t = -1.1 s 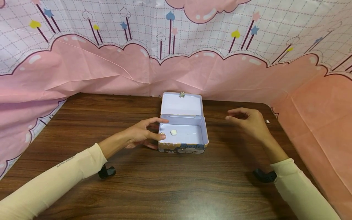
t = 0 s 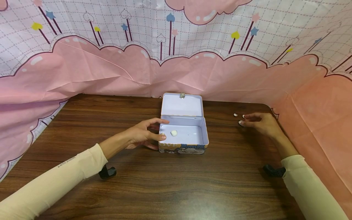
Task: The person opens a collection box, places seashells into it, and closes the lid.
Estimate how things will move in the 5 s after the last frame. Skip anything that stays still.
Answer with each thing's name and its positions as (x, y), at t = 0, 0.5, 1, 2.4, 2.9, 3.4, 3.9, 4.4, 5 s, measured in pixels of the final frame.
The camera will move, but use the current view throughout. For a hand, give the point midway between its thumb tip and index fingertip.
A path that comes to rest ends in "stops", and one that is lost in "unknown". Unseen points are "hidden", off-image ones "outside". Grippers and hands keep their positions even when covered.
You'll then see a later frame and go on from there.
large white and lilac seashell: (241, 123) (242, 123) (242, 123) (235, 122) (227, 120) (220, 118) (214, 115) (209, 115) (205, 114)
right hand: (243, 119) (243, 122) (243, 123) (235, 121) (227, 120) (220, 118) (215, 115) (209, 115) (206, 115)

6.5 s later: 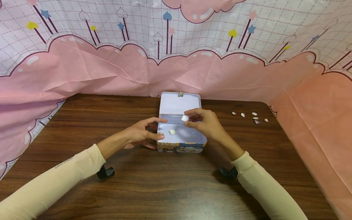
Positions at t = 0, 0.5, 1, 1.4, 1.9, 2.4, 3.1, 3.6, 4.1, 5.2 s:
large white and lilac seashell: (185, 118) (181, 134) stops
right hand: (186, 119) (185, 120) (192, 118) (200, 117) (209, 116) (222, 116) (241, 112) (240, 112) (235, 113) (235, 114)

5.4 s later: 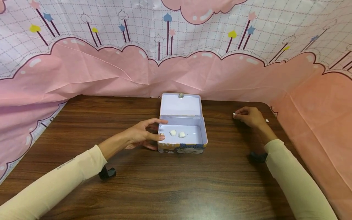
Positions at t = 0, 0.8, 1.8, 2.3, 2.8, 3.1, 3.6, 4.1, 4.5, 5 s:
small white seashell: (234, 114) (230, 115) (217, 117) (209, 118) (202, 116) (195, 116) (188, 121) (182, 126) stops
right hand: (236, 115) (231, 115) (219, 118) (211, 119) (203, 117) (197, 118) (191, 119) (198, 118) (206, 117) (219, 118)

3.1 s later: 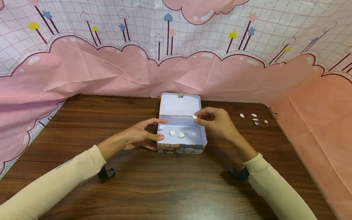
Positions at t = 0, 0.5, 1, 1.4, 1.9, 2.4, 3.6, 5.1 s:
small white seashell: (195, 117) (188, 122) (181, 126) stops
right hand: (197, 118) (190, 119) (197, 119) (205, 118) (218, 119) (237, 117) (260, 121) (258, 121)

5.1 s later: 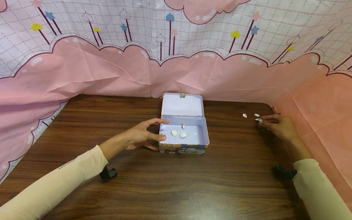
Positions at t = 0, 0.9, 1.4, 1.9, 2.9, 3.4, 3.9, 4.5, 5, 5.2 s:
purple-grey seashell: (260, 121) (241, 117) (225, 116) (216, 118) (207, 115) (198, 117) (189, 120) (189, 129) stops
right hand: (261, 120) (243, 117) (227, 117) (217, 118) (208, 116) (199, 118) (191, 121) (192, 121) (198, 120) (203, 120)

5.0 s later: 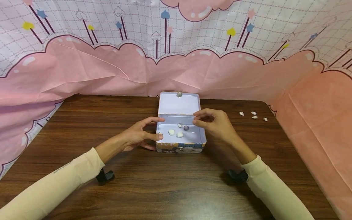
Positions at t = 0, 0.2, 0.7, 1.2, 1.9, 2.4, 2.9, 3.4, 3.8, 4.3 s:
right hand: (195, 119) (200, 118) (211, 115) (225, 113) (242, 110) (244, 113) (243, 114) (242, 114) (241, 114) (238, 113)

